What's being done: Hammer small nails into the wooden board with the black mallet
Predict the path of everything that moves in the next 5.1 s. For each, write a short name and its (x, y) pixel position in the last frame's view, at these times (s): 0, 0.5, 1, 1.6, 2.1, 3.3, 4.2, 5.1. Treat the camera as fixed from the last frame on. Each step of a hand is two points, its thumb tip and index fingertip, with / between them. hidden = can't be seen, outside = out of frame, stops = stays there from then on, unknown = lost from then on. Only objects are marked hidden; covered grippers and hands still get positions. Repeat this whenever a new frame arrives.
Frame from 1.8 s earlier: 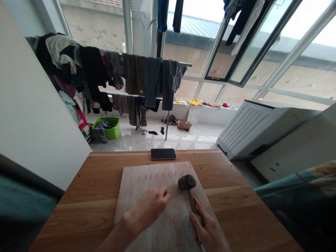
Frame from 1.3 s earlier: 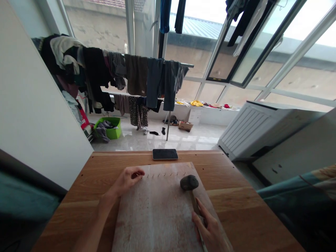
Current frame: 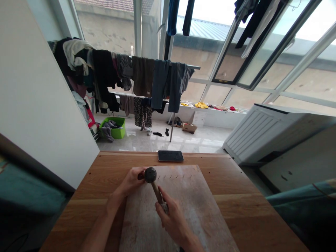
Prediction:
black mallet: (156, 190) (195, 209) (190, 214) (190, 214) (190, 214) (197, 212) (205, 210) (205, 210)
pale wooden board: (171, 209) (171, 209) (171, 209) (191, 206) (229, 206) (176, 206) stops
small silver nail: (148, 177) (147, 177) (147, 177) (147, 177) (147, 177) (147, 177) (156, 172) hidden
small silver nail: (189, 177) (189, 177) (189, 177) (189, 177) (189, 177) (189, 177) (194, 171) hidden
left hand: (149, 178)/(151, 174) (148, 181)/(151, 173) (141, 186)/(142, 176) (157, 233)/(163, 215) (200, 232)/(204, 209) (152, 188)/(155, 178) (159, 172)/(160, 167) (167, 172)/(169, 174)
right hand: (155, 202)/(155, 187) (191, 214)/(182, 214) (210, 232)/(206, 220) (238, 233)/(231, 217) unknown

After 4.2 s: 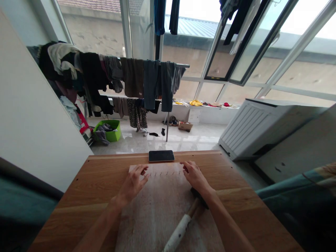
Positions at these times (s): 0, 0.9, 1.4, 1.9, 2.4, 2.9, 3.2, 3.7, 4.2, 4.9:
pale wooden board: (166, 205) (166, 205) (166, 205) (166, 205) (166, 205) (166, 205) (166, 208) (112, 216) (132, 215) (155, 209)
small silver nail: (184, 170) hidden hidden hidden hidden (170, 198) stops
left hand: (148, 174)/(149, 168) (157, 173)/(158, 175) (162, 172)/(164, 175) (163, 178)/(162, 179) (161, 183)/(163, 183) (129, 225)/(136, 212) (129, 229)/(131, 211) unknown
right hand: (184, 170)/(178, 165) (168, 173)/(166, 175) (170, 173)/(168, 175) (168, 180)/(163, 181) (165, 184)/(161, 185) (217, 205)/(216, 198) (213, 216)/(210, 204) (168, 236)/(162, 217) (185, 229)/(179, 219) (202, 223)/(200, 207)

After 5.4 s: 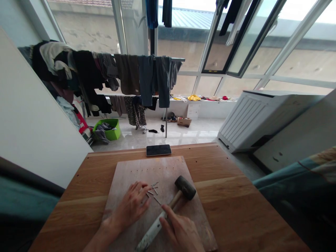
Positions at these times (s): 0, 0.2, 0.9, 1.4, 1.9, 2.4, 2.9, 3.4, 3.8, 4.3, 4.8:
black mallet: (176, 200) (179, 201) (192, 195) (190, 196) (189, 195) (189, 195) (185, 179) (182, 178) (188, 186) stops
left hand: (147, 198)/(153, 191) (135, 200)/(146, 197) (149, 195)/(153, 198) (173, 167)/(173, 166) (173, 167)/(174, 167) (173, 168)/(174, 168) (173, 169)/(174, 168) (172, 169)/(174, 162) (174, 170)/(175, 162) (160, 194)/(162, 190) (156, 188)/(163, 187)
right hand: (162, 220)/(160, 209) (166, 216)/(166, 218) (187, 208)/(191, 191) (187, 208)/(190, 194) (186, 207)/(189, 195) (187, 205)/(186, 196) (185, 187)/(182, 182) (181, 184)/(180, 179) (185, 192)/(184, 187) stops

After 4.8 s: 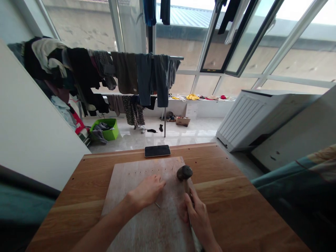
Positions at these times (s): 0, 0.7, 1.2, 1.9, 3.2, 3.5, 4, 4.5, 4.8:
black mallet: (187, 189) (187, 189) (187, 189) (187, 188) (183, 196) (183, 196) (177, 185) (171, 185) (175, 192)
small silver nail: hidden (162, 178) (164, 166) (165, 167) stops
small silver nail: hidden (156, 189) (156, 189) hidden (159, 174) (155, 165) (157, 168) stops
left hand: (155, 190)/(162, 190) (159, 182)/(165, 183) (164, 168)/(167, 169) (164, 170)/(167, 163) (160, 178)/(161, 178) (158, 166)/(159, 165) (157, 171)/(160, 169) (155, 176)/(157, 168) (156, 196)/(158, 193)
right hand: (186, 194)/(184, 187) (185, 193)/(183, 188) (185, 193)/(183, 188) (186, 193)/(182, 189) (183, 203)/(181, 194) (183, 202)/(181, 194) (176, 192)/(173, 187) (171, 191)/(170, 183) (174, 199)/(173, 192)

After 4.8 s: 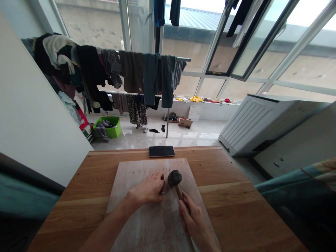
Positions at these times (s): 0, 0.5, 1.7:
black mallet: (180, 193) (180, 194) (170, 183)
small silver nail: (162, 193) (155, 169) (156, 170)
left hand: (161, 196)/(162, 193) (153, 171)/(155, 173) (155, 175)/(156, 173)
right hand: (179, 201)/(177, 193) (179, 199)/(177, 193) (170, 189)/(168, 182)

